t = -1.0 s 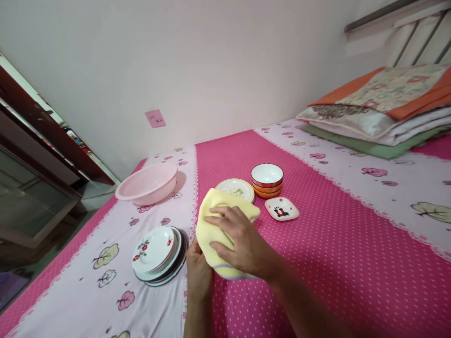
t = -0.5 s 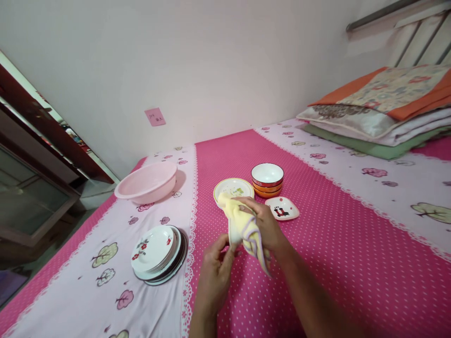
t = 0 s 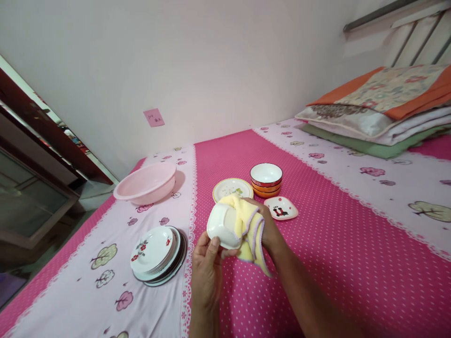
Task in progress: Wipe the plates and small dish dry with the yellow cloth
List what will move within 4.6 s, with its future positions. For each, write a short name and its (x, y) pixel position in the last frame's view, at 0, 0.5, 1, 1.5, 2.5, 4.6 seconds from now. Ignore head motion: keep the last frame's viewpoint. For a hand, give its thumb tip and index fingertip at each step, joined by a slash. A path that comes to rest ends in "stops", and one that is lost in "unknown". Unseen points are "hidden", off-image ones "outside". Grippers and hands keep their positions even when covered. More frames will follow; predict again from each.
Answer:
yellow cloth with purple trim: (247, 228) (225, 220) (238, 228) (244, 230) (246, 252) (250, 226)
small square white dish with red bear print: (224, 226) (209, 224) (229, 234) (223, 231) (221, 231) (211, 232)
left hand: (220, 237)/(218, 229) (211, 233)/(207, 225) (234, 242)/(237, 235) (211, 235)/(208, 231) (219, 232)/(222, 227) (196, 232)/(208, 220)
right hand: (237, 206)/(231, 205) (229, 219)/(216, 213) (236, 207)/(227, 206) (237, 210)/(231, 209) (228, 227)/(225, 220) (255, 197)/(247, 195)

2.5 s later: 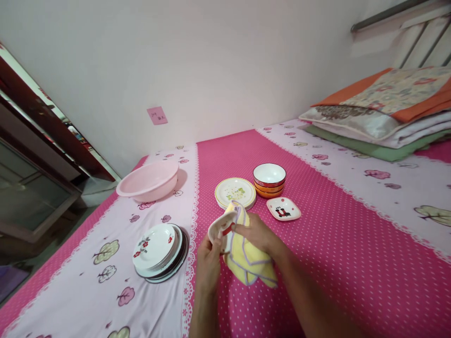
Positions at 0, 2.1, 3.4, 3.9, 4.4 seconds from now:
yellow cloth with purple trim: (248, 251) (253, 225) (233, 239) (256, 243) (276, 209)
small square white dish with red bear print: (223, 230) (214, 230) (216, 229) (215, 235) (217, 237)
left hand: (221, 231)/(224, 226) (198, 230)/(210, 218) (208, 229)/(216, 222) (202, 232)/(210, 228) (219, 241)/(216, 232)
right hand: (230, 225)/(227, 219) (259, 196)/(250, 194) (231, 232)/(224, 225) (254, 208)/(249, 215) (286, 192)/(283, 188)

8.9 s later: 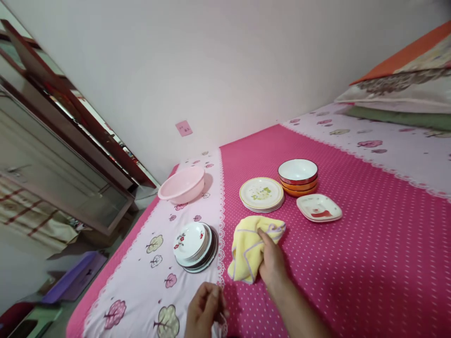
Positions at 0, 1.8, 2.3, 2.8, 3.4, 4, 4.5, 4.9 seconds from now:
yellow cloth with purple trim: (250, 246) (246, 248) (246, 249) (263, 243) (271, 233) (270, 236) (279, 244) (278, 243)
small round white plate with red flowers: (190, 240) hidden (193, 241) (226, 237) (225, 246) (220, 247) (222, 248) (226, 247)
right hand: (255, 229)/(255, 227) (248, 228)/(248, 227) (249, 230)/(246, 229) (257, 228)/(253, 225) (292, 220)/(275, 213) (284, 219)/(281, 214) (310, 235)/(313, 216) (301, 228)/(295, 219)

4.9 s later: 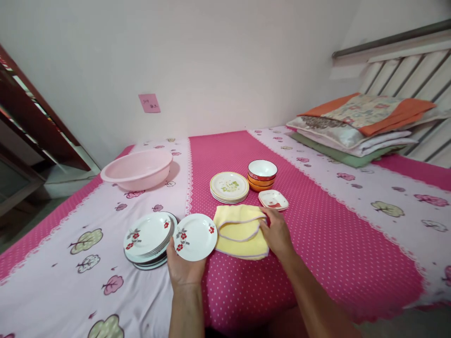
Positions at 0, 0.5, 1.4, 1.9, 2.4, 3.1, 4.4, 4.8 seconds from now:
yellow cloth with purple trim: (241, 232) (238, 232) (237, 233) (237, 234) (236, 237) (265, 218) (245, 246) (247, 214)
small round white plate with red flowers: (195, 237) (193, 237) (189, 236) (190, 236) (190, 234) (178, 234) (189, 230) (195, 225)
left hand: (176, 235)/(183, 222) (175, 235)/(181, 222) (168, 237)/(171, 223) (170, 236)/(173, 222) (169, 234)/(174, 221) (154, 241)/(158, 224) (167, 232)/(170, 219) (175, 224)/(182, 212)
right hand: (262, 218)/(258, 210) (256, 242)/(252, 237) (228, 246)/(226, 233) (234, 261)/(226, 247) (244, 232)/(241, 232) (294, 176)/(286, 173) (256, 231)/(256, 231) (245, 202)/(243, 202)

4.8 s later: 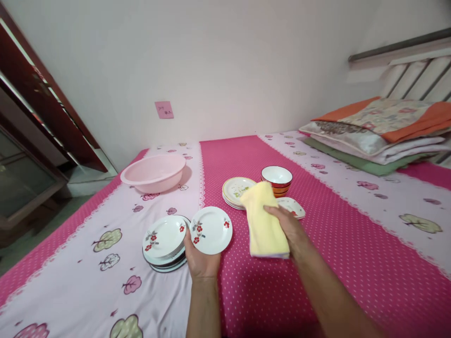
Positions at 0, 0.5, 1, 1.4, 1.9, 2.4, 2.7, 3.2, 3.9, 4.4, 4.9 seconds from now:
yellow cloth with purple trim: (264, 222) (262, 217) (262, 211) (234, 203) (239, 201) (236, 213) (220, 218) (246, 212) (257, 206) (237, 213) (254, 239)
small round white plate with red flowers: (211, 230) (223, 208) (238, 208) (226, 211) (231, 209) (220, 204) (222, 205) (226, 206) (227, 207) (231, 217) (240, 234)
left hand: (191, 228)/(197, 216) (206, 198)/(215, 189) (223, 200)/(234, 194) (214, 199)/(227, 194) (217, 201)/(230, 193) (203, 199)/(217, 191) unknown
right hand: (262, 210)/(259, 209) (264, 202)/(269, 202) (261, 198)/(265, 193) (238, 222)/(224, 206) (243, 202)/(237, 188) (241, 217)/(228, 207) (221, 223)/(211, 213) (248, 207)/(238, 198) (265, 192)/(256, 184) (241, 216)/(236, 191) (250, 225)/(241, 213)

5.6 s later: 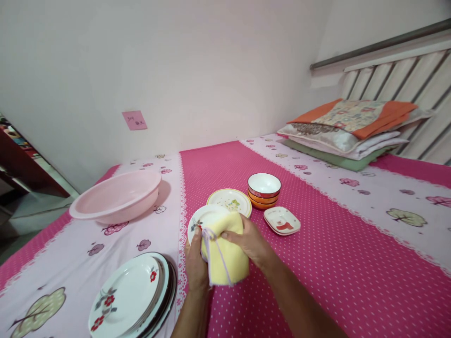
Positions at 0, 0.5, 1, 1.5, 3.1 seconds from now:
yellow cloth with purple trim: (225, 248) (253, 256) (227, 253) (256, 252) (252, 250)
small round white plate with red flowers: (209, 228) (230, 249) (209, 232) (233, 242) (204, 214)
left hand: (204, 229)/(205, 226) (219, 228)/(228, 226) (191, 226)/(200, 224) (221, 229)/(222, 240) (200, 227)/(199, 226)
right hand: (220, 234)/(223, 218) (244, 245)/(236, 230) (221, 241)/(218, 227) (251, 242)/(240, 231) (240, 242)/(230, 228)

